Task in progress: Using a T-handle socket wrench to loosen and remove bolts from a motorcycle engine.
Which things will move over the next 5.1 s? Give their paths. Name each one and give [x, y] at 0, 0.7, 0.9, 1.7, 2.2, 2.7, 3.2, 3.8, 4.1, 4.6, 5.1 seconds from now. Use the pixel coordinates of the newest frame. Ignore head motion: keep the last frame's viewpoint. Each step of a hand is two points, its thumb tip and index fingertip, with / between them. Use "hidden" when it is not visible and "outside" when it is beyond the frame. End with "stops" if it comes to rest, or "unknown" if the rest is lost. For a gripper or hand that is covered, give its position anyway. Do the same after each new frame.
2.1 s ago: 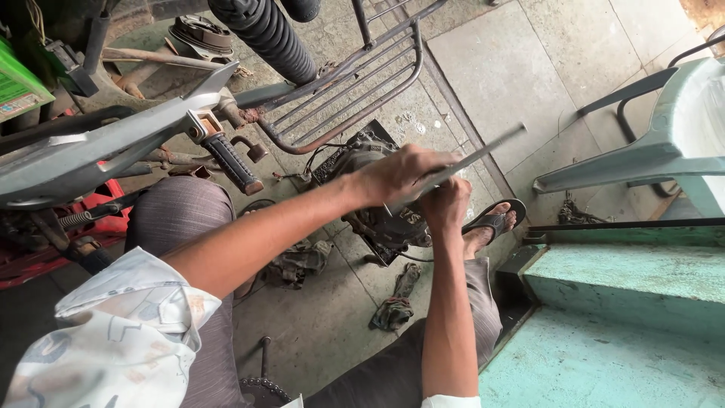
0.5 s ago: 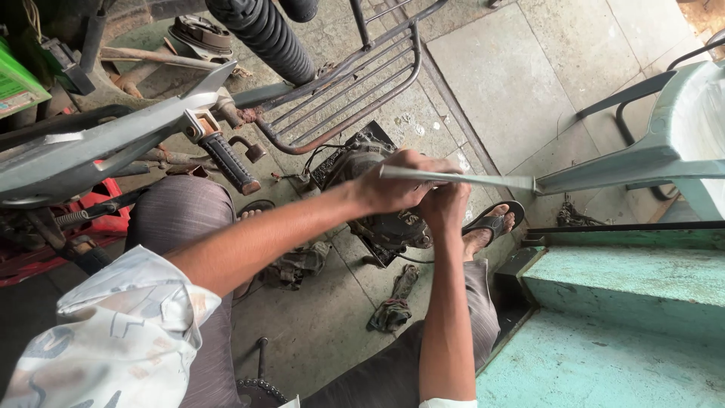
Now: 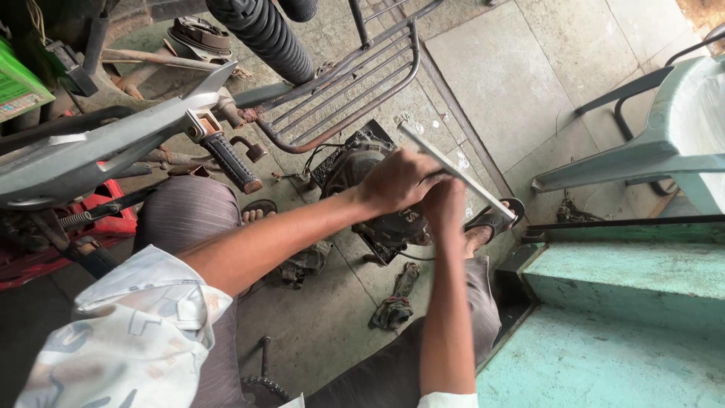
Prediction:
metal T-handle socket wrench: [452, 172] [435, 161] [447, 157] [452, 167] [453, 172] [429, 161] [434, 172] [432, 182] [421, 191] [437, 176] [436, 176]
left hand: [444, 169]/[442, 168] [445, 171]/[452, 168] [453, 166]/[449, 162] [440, 166]/[438, 168] [442, 165]/[445, 165] [437, 167]/[435, 168] [419, 171]/[423, 172] [425, 182]/[428, 184] [429, 192]/[428, 187] [434, 192]/[431, 196] [434, 174]/[425, 144]
right hand: [433, 184]/[428, 187] [427, 148]/[439, 96] [456, 120]/[522, 79] [469, 143]/[467, 106] [457, 178]/[481, 199] [462, 175]/[455, 162] [471, 168]/[427, 145] [437, 192]/[472, 179] [399, 195]/[410, 174] [420, 182]/[400, 140] [453, 170]/[466, 163]

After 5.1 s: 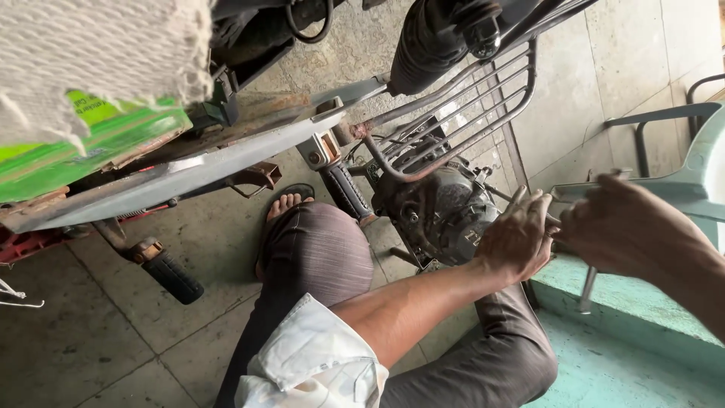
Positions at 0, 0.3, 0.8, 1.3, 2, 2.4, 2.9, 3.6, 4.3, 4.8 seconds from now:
metal T-handle socket wrench: [557, 229] [554, 253] [568, 249] [580, 231] [566, 232] [569, 221] [538, 205] [551, 236] [550, 218] [465, 149]
left hand: [549, 224]/[544, 190] [552, 227]/[554, 197] [603, 272]/[593, 200] [586, 272]/[579, 205] [589, 243]/[579, 219] [600, 232]/[595, 216] [521, 213]/[514, 207] [547, 229]/[532, 239] [533, 255]/[526, 238] [452, 151]/[467, 152]
right hand: [584, 231]/[607, 232] [558, 219]/[580, 235] [563, 228]/[590, 225] [583, 222]/[597, 216] [588, 226]/[611, 229] [594, 212]/[606, 230] [577, 214]/[585, 218] [547, 230]/[552, 225] [554, 208]/[571, 209] unknown

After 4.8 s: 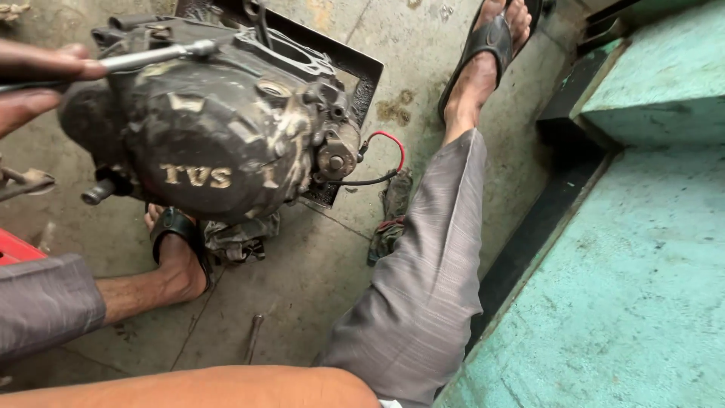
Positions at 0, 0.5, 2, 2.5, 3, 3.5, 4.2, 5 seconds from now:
metal T-handle socket wrench: [96, 67] [23, 114] [59, 265] [13, 230] [48, 210] [5, 215] outside outside
left hand: [60, 94]/[86, 73] [73, 107]/[60, 62] unknown

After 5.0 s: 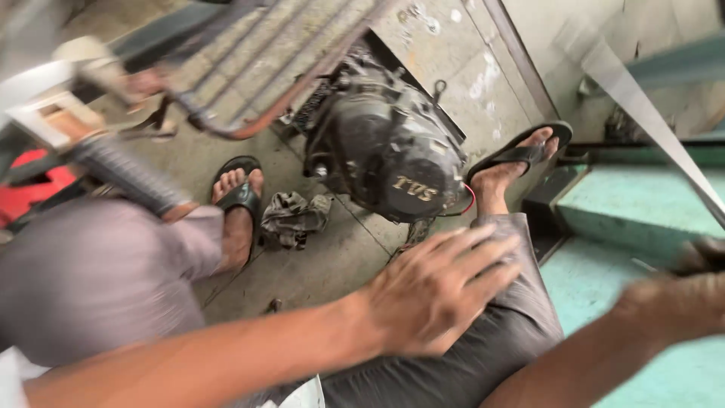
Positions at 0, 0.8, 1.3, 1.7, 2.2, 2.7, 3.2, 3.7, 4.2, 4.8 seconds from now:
metal T-handle socket wrench: [685, 170] [631, 203] [609, 199] [639, 208] [574, 249] [543, 227] [588, 208] [556, 256] [566, 244] [558, 244]
left hand: [472, 302]/[517, 260] [491, 268]/[496, 249] [488, 267]/[488, 252] [479, 300]/[491, 279] [455, 325]/[450, 306] [444, 330]/[439, 316] [448, 316]/[432, 317] [529, 207]/[538, 209] [526, 205]/[521, 216] [526, 207]/[524, 214]
right hand: outside/[712, 238] [650, 206]/[632, 181] [635, 201]/[609, 171] [660, 226]/[646, 213] [583, 259]/[586, 252] [556, 233]/[559, 229] [604, 189]/[592, 192] [604, 225]/[583, 206] [586, 274]/[604, 274] [580, 279]/[590, 248]

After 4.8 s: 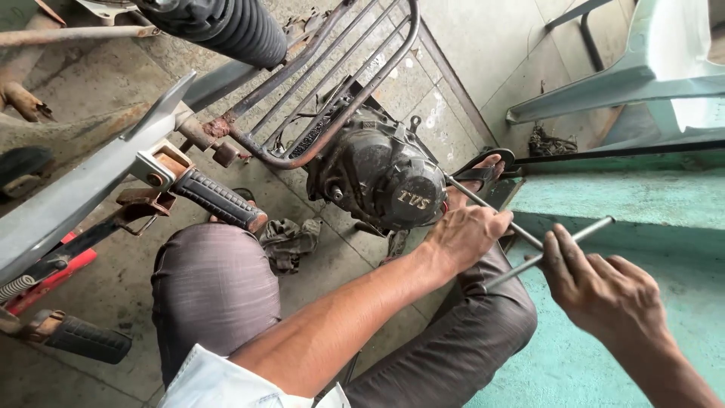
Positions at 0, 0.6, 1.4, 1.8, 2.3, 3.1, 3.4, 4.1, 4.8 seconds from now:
metal T-handle socket wrench: [529, 238] [509, 240] [527, 285] [509, 269] [504, 264] [492, 262] [488, 255] [508, 257] [502, 265]
left hand: [500, 214]/[499, 220] [487, 221]/[493, 219] [464, 287]/[519, 253] [453, 290]/[501, 242] [451, 282]/[495, 236] [467, 264]/[485, 225] [467, 252]/[480, 216] [471, 258]/[483, 219] [535, 279]/[527, 255]
right hand: [550, 260]/[553, 236] [520, 237]/[538, 255] [543, 307]/[536, 289] [519, 288]/[517, 271] [512, 280]/[511, 263] [502, 268]/[501, 258] [499, 261]/[503, 266] [515, 276]/[528, 273] [532, 270]/[537, 288]

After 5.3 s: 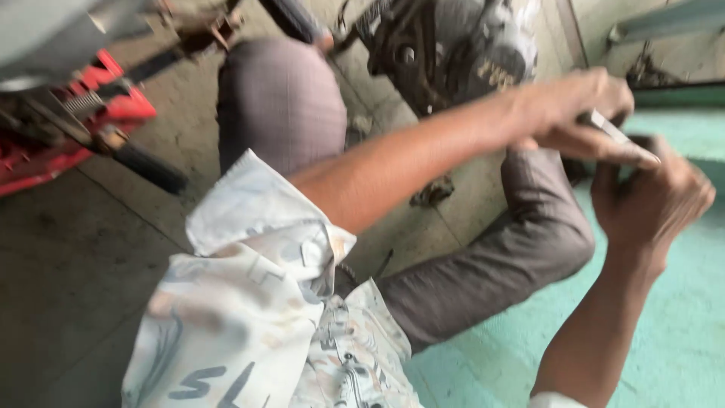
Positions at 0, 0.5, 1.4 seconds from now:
metal T-handle socket wrench: [606, 128] [577, 190] [544, 178]
left hand: [638, 171]/[601, 132] [536, 195]/[552, 149] [524, 188]/[521, 132]
right hand: [622, 159]/[629, 174] [596, 213]/[590, 203] [556, 196]/[550, 172]

